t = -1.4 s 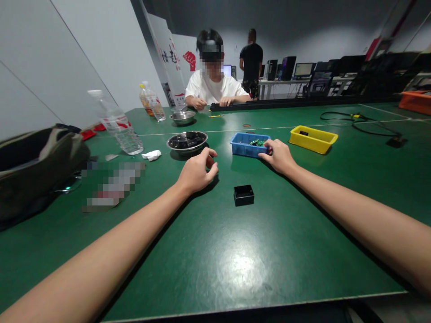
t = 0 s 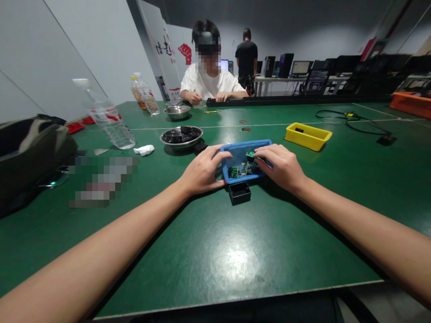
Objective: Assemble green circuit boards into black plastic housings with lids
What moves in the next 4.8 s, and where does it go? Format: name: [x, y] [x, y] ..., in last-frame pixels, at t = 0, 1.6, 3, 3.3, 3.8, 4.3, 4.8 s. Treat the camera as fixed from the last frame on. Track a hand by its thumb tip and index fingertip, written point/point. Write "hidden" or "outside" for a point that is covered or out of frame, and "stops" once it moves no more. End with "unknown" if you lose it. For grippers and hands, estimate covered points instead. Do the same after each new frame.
green circuit board: [251, 155] [258, 188] stops
blue plastic tray: [246, 161] [239, 143] [224, 130] stops
yellow plastic tray: [308, 136] [308, 136] [291, 125] [258, 135] [242, 148] stops
left hand: [227, 178]/[232, 158] [222, 170]/[223, 151] [220, 171]/[222, 163] [223, 165]/[228, 151] [232, 172]/[234, 164] [234, 172]/[231, 166] [231, 166]/[231, 163]
right hand: [256, 159]/[252, 161] [252, 151]/[253, 148] [287, 140]/[288, 134] [263, 153]/[262, 147] [250, 164]/[247, 161] stops

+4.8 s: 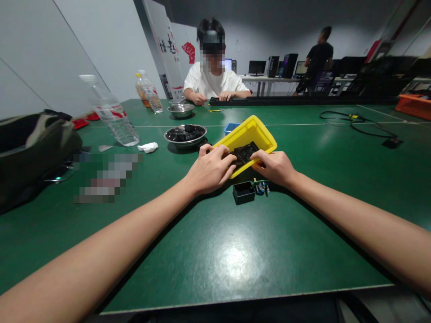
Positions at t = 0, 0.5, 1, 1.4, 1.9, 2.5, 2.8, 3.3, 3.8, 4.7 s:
left hand: [235, 166]/[235, 162] [230, 165]/[236, 159] [234, 169]/[240, 155] [233, 167]/[239, 158] [230, 157]/[234, 153] [231, 161]/[235, 159] [229, 162]/[236, 152] [223, 151]/[230, 151] [233, 159]/[241, 149] [230, 165]/[228, 166]

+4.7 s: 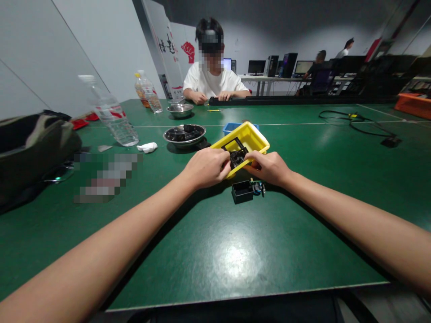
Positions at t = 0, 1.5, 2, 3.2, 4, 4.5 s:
green circuit board: [259, 188] [259, 188] [259, 188] [257, 174] [256, 170] [256, 167]
yellow plastic tray: [240, 149] [262, 132] [310, 134] stops
flat black plastic lid: hidden [221, 151] [225, 166] hidden hidden hidden
left hand: [229, 164]/[227, 166] [224, 154]/[226, 153] [227, 160]/[223, 163] [234, 191]/[238, 181] [243, 199]/[226, 190] [234, 192]/[250, 179]
right hand: [246, 166]/[244, 162] [264, 149]/[265, 143] [305, 139]/[309, 136] [255, 171]/[258, 171] [258, 170]/[261, 167] [264, 170]/[263, 171]

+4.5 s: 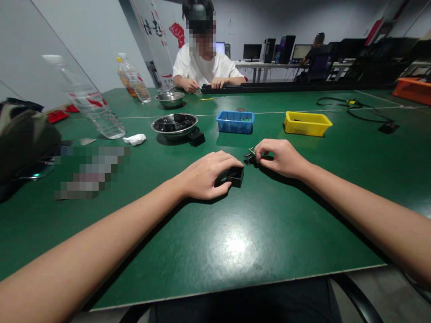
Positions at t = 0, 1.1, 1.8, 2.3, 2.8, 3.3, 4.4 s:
black plastic SPD housing: [235, 177] [233, 173] [231, 161] [230, 163] [229, 167] stops
green circuit board: [251, 157] [250, 159] [253, 157] [251, 157] [251, 158] [252, 159] [282, 130]
left hand: [228, 183]/[244, 170] [231, 177]/[229, 165] [231, 172]/[226, 157] [231, 173]/[229, 161] [227, 173]/[228, 165] stops
right hand: [260, 160]/[258, 161] [254, 162]/[253, 161] [254, 154]/[259, 158] [254, 156]/[258, 158] [253, 163]/[258, 161] [253, 163]/[255, 157] [286, 127]/[282, 136]

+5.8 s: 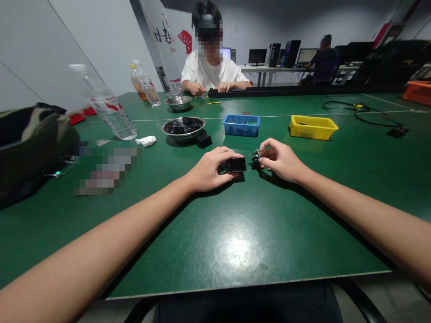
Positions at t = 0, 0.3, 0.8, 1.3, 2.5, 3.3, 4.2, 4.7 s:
green circuit board: [256, 159] [255, 159] [253, 162] [253, 162] [254, 162] [254, 162] [247, 166] [240, 168]
right hand: [258, 162]/[260, 154] [259, 164]/[260, 156] [257, 166]/[260, 159] [258, 168]/[260, 162] [258, 169]/[255, 161] [258, 168]/[254, 160] [249, 172]/[240, 161] [249, 173]/[242, 169]

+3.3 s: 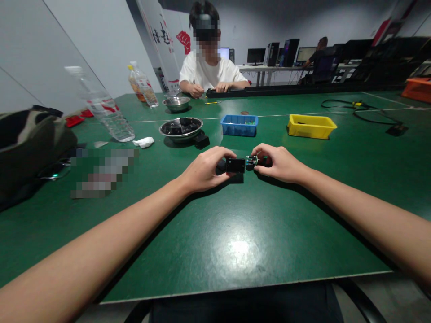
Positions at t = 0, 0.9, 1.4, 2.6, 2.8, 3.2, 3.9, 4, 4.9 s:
green circuit board: [252, 162] [244, 166] [238, 168] [237, 165] [241, 163] hidden hidden hidden hidden
left hand: [234, 172]/[236, 160] [237, 176]/[236, 165] [236, 176]/[236, 165] [238, 175]/[235, 163] [238, 170]/[236, 157] [245, 172]/[242, 156] [244, 172]/[242, 150] [243, 170]/[239, 151] [247, 178]/[249, 154]
right hand: [256, 168]/[252, 160] [247, 173]/[238, 161] [247, 174]/[240, 169] [245, 169]/[245, 172] [244, 170]/[243, 171] [241, 168]/[242, 169] [245, 165]/[244, 165] [247, 163]/[243, 163] [251, 168]/[248, 166]

